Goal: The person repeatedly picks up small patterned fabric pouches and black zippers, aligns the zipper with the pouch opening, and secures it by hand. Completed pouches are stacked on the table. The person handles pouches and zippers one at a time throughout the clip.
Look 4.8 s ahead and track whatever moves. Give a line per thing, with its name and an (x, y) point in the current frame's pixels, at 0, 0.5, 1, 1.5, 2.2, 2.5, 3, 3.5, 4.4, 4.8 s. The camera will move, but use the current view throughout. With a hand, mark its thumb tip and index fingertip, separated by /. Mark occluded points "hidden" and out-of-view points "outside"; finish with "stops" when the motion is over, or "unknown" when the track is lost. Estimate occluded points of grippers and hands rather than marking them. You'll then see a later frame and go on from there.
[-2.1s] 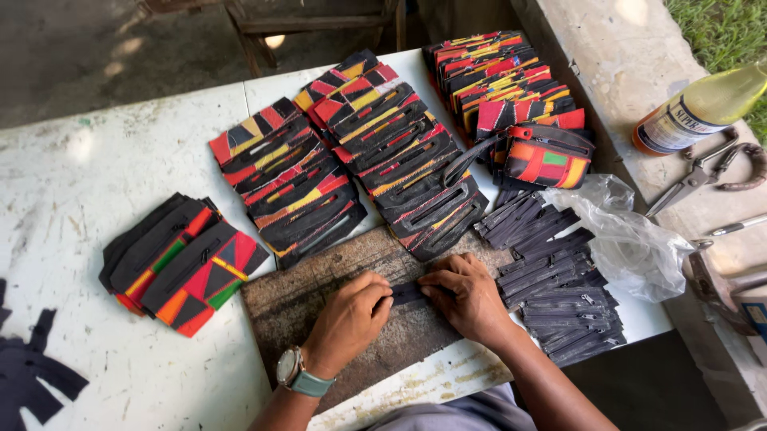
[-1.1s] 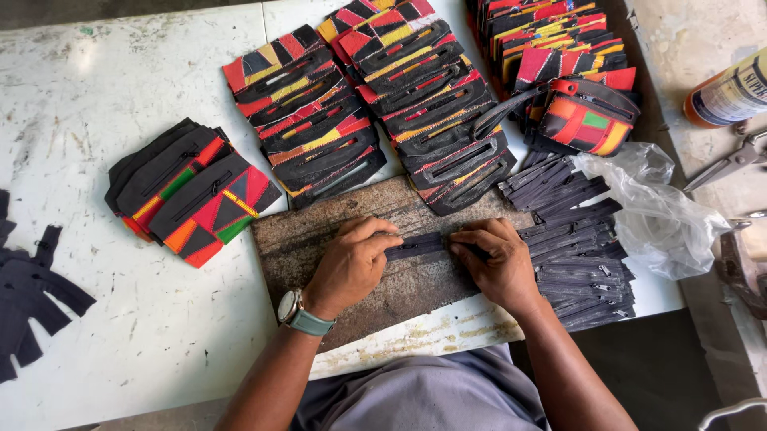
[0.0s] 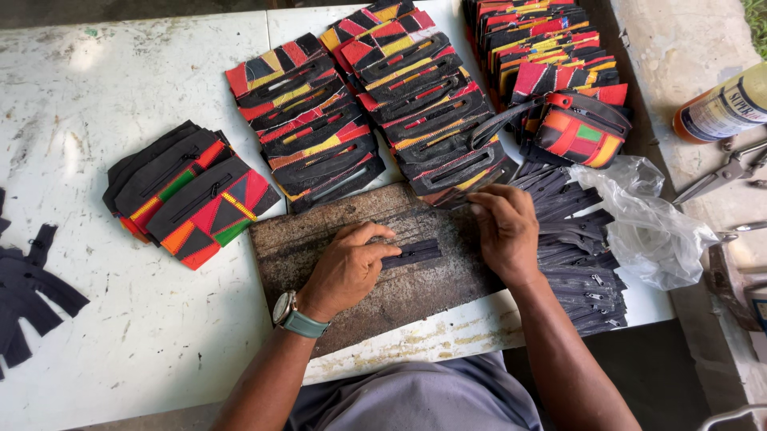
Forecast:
short black zipper: (405, 254) (391, 260) stops
patchwork pouch panel with yellow corner: (465, 187) (543, 198) (405, 323) (406, 312) (403, 305) (402, 305) (404, 306) (405, 301) (403, 289) (403, 288)
left hand: (378, 255)/(397, 250) (368, 229)/(368, 209) (353, 327)/(345, 319) (360, 309)/(350, 297) (357, 295)/(347, 291) (356, 295)/(345, 291) (357, 297)/(347, 293) (357, 294)/(347, 290) (351, 278)/(335, 271) (358, 278)/(338, 279)
right hand: (473, 204)/(473, 195) (590, 200)/(586, 195) (453, 301)/(447, 278) (454, 283)/(456, 272) (453, 281)/(455, 273) (450, 282)/(453, 274) (452, 283)/(455, 273) (454, 281)/(457, 270) (450, 260)/(463, 240) (452, 261)/(466, 246)

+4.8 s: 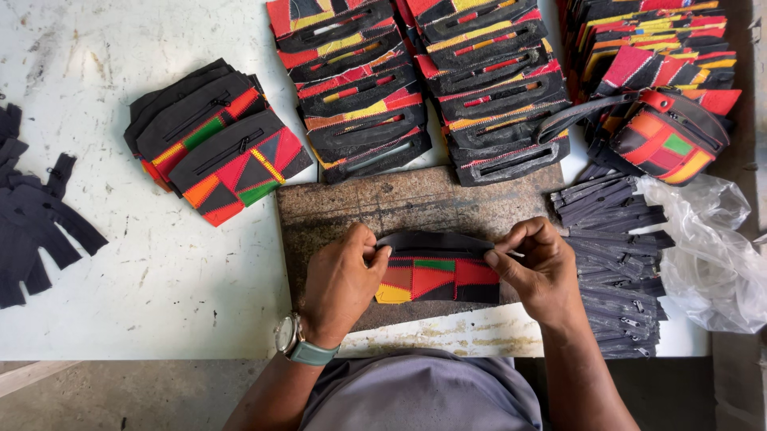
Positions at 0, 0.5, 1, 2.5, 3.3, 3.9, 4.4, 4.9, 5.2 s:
short black zipper: (434, 251) (440, 255) (442, 255) hidden hidden hidden hidden (446, 264) (457, 297)
patchwork pouch panel with yellow corner: (434, 271) (436, 273) (436, 272) (451, 272) (454, 271) (448, 265) (439, 268) (448, 260) (458, 279)
left hand: (388, 250)/(368, 246) (389, 273)/(400, 261) (396, 276)/(402, 264) (434, 276)/(448, 263) (429, 276)/(456, 257) (416, 269)/(433, 246) (435, 245)/(437, 229) (438, 240)/(438, 239) (434, 256)/(435, 256)
right hand: (493, 255)/(512, 243) (488, 256)/(506, 247) (486, 257)/(501, 248) (479, 257)/(495, 256) (481, 253)/(484, 246) (468, 253)/(468, 242) (460, 258)/(489, 216) (483, 265)/(517, 229) (454, 286)/(479, 246)

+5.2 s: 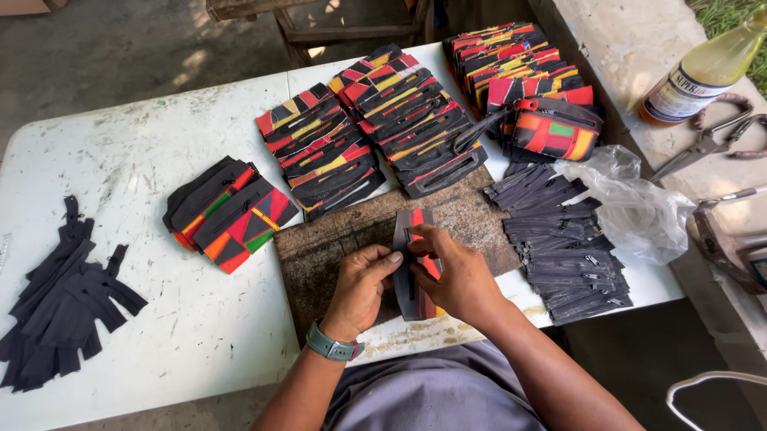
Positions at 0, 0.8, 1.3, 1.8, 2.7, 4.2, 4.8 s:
short black zipper: (409, 263) (396, 269) (417, 262) (423, 266) (418, 277) (442, 255) (440, 262)
patchwork pouch panel with yellow corner: (417, 266) (406, 278) (422, 283) (424, 290) (417, 299) (453, 277) (448, 285)
left hand: (396, 257)/(398, 257) (393, 254)/(397, 260) (418, 274)/(407, 269) (423, 275)/(410, 270) (417, 279)/(403, 275) (435, 261)/(416, 267) (436, 266)/(409, 268)
right hand: (415, 270)/(417, 228) (419, 250)/(415, 215) (429, 254)/(431, 249) (434, 272)/(425, 258) (434, 279)/(445, 279) (448, 244)/(447, 238) (444, 254)/(445, 247)

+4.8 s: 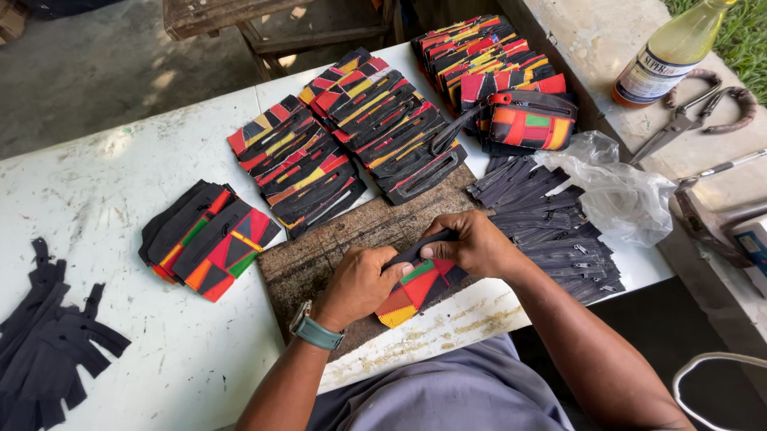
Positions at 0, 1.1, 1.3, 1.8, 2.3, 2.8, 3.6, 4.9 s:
short black zipper: (411, 259) hidden hidden (210, 241) (221, 223) (216, 240) stops
patchwork pouch panel with yellow corner: (418, 279) (259, 240) (224, 244) (222, 239) (230, 228) (225, 242) stops
short black zipper: hidden hidden hidden hidden hidden (516, 200) (390, 245) (422, 258)
left hand: (414, 265)/(389, 271) (229, 262)/(209, 252) (242, 284)/(192, 244) (241, 262)/(190, 241) (243, 254)/(219, 245) (449, 238)/(436, 213) (374, 256)/(352, 238) (409, 265)/(406, 260)
right hand: (423, 253)/(423, 246) (418, 264)/(416, 250) (403, 272)/(402, 261) (508, 197)/(506, 186) (519, 207)/(520, 190) (519, 211)/(529, 196) (427, 248)/(416, 230) (440, 262)/(435, 251)

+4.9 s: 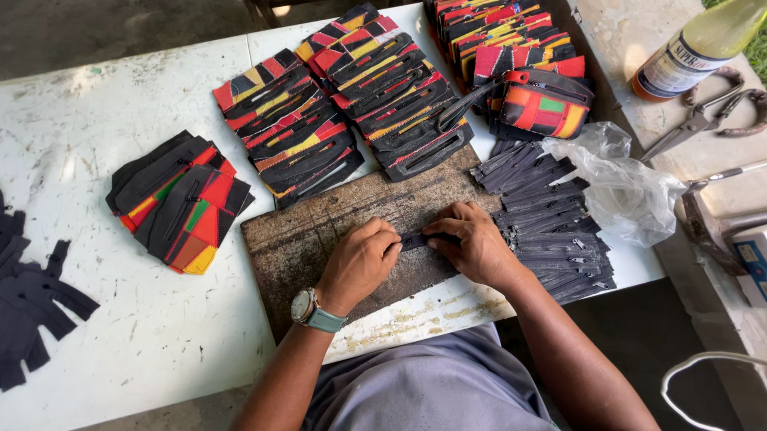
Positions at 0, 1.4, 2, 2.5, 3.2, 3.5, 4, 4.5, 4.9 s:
short black zipper: (413, 239) (410, 239) (416, 247) (406, 249) (403, 255) (392, 254) (396, 259) (404, 258) (403, 258)
left hand: (400, 247)/(397, 240) (395, 246)/(392, 240) (397, 245)/(397, 238) (376, 251)/(392, 243) (373, 253)/(389, 246) (388, 258)/(385, 250) (388, 257)/(386, 250) (393, 259)/(391, 253) (383, 258)/(389, 251)
right hand: (432, 245)/(428, 233) (433, 249)/(425, 234) (442, 249)/(436, 235) (439, 250)/(437, 232) (437, 254)/(433, 236) (403, 261)/(400, 246) (405, 266)/(402, 253) (421, 268)/(417, 257) (424, 264)/(421, 251)

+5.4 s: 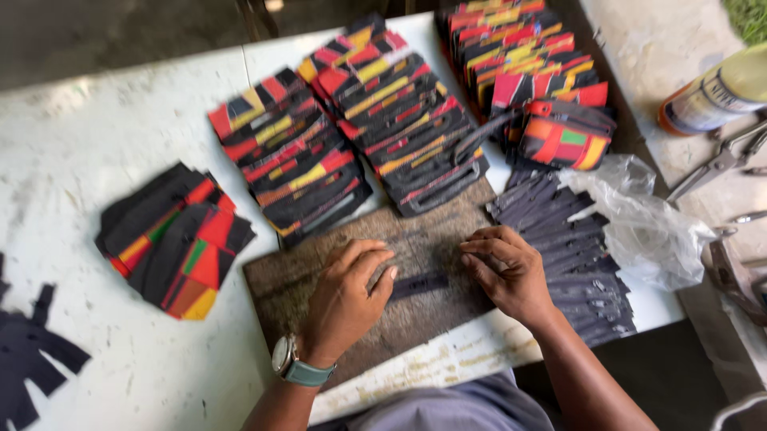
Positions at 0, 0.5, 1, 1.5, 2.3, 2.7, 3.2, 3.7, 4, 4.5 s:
patchwork pouch panel with orange stripe: (441, 186) (429, 192) (388, 236) (413, 351) (413, 330) (419, 331) (421, 330) (414, 333) (414, 332) (412, 313)
left hand: (392, 269)/(388, 253) (392, 181)/(397, 168) (295, 260)/(295, 246) (362, 350)/(357, 333) (360, 326)/(352, 323) (368, 328)/(357, 323) (368, 324)/(359, 321) (362, 330)/(353, 326) (363, 325)/(355, 323) (359, 309)/(343, 304)
right hand: (465, 258)/(463, 246) (441, 206)/(443, 149) (469, 251)/(481, 147) (470, 339)/(461, 308) (462, 301)/(467, 295) (465, 301)/(471, 297) (468, 301)/(474, 295) (461, 305)/(467, 297) (465, 303)/(471, 292) (462, 280)/(475, 262)

